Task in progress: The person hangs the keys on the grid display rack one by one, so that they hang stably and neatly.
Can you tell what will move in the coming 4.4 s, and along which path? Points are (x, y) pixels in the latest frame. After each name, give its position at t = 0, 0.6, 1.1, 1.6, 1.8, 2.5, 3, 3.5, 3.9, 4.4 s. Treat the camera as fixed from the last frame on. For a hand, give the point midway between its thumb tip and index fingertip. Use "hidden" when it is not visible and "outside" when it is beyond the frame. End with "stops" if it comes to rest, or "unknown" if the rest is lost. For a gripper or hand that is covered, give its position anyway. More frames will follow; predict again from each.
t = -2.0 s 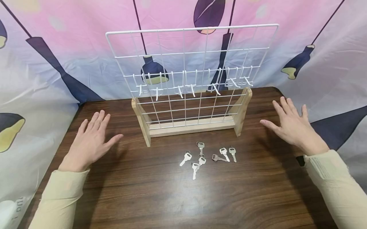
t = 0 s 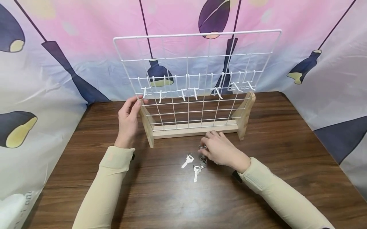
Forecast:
right hand: (196, 150) (189, 154) (186, 158) (184, 159) (186, 159) (187, 157) (185, 155) (187, 156) (185, 160) (182, 160)

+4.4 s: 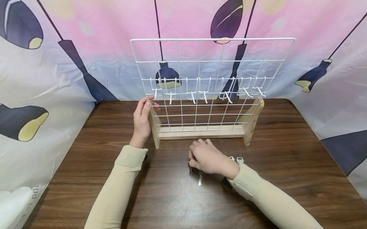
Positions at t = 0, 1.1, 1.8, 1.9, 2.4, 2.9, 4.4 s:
silver key with ring: (190, 168) (168, 130) (158, 111) (158, 112) (157, 110) (156, 108) (157, 104)
right hand: (188, 161) (163, 123) (153, 108) (153, 107) (152, 104) (151, 103) (172, 127)

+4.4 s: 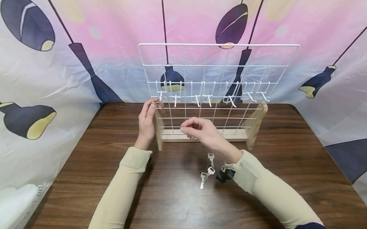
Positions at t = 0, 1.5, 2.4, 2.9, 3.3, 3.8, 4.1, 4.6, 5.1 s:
silver key with ring: (203, 179) (202, 179) (202, 179) (199, 176) (194, 167) (186, 150) (184, 138) (181, 127) (177, 116)
right hand: (176, 129) (197, 174) (199, 172) (197, 170) (191, 167) (185, 150) (182, 138) (179, 125) (176, 115)

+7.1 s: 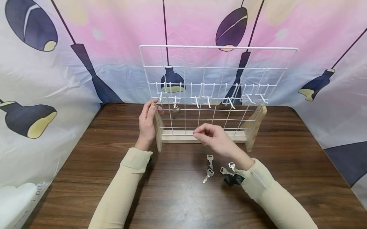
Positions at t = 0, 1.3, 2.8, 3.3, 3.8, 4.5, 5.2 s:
silver key with ring: (208, 175) (208, 175) (207, 178) (206, 179) (207, 178) (208, 179) (200, 161)
right hand: (190, 136) (210, 171) (204, 170) (206, 173) (205, 172) (204, 170) (198, 158)

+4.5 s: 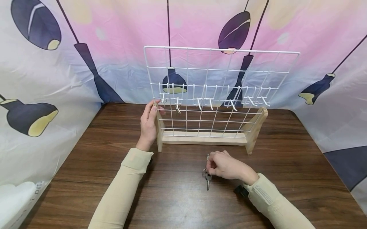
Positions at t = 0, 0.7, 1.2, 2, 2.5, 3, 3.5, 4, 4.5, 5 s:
silver key with ring: (208, 180) (201, 162) (200, 141) (201, 122) (201, 120) (200, 119) (200, 118) (199, 114) stops
right hand: (205, 171) (199, 159) (200, 139) (201, 119) (199, 115) (198, 115) (198, 115) (204, 119) (203, 149) (207, 156)

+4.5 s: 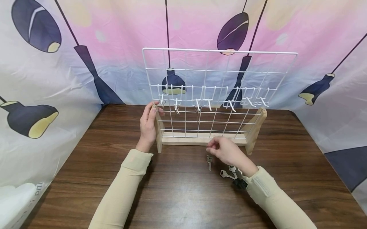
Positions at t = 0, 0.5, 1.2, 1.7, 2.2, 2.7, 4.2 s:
silver key with ring: (209, 162) (209, 163) (208, 163) (209, 162) (204, 153) (207, 138) (208, 121)
right hand: (203, 150) (207, 157) (206, 159) (205, 157) (203, 151) (206, 134) (208, 116)

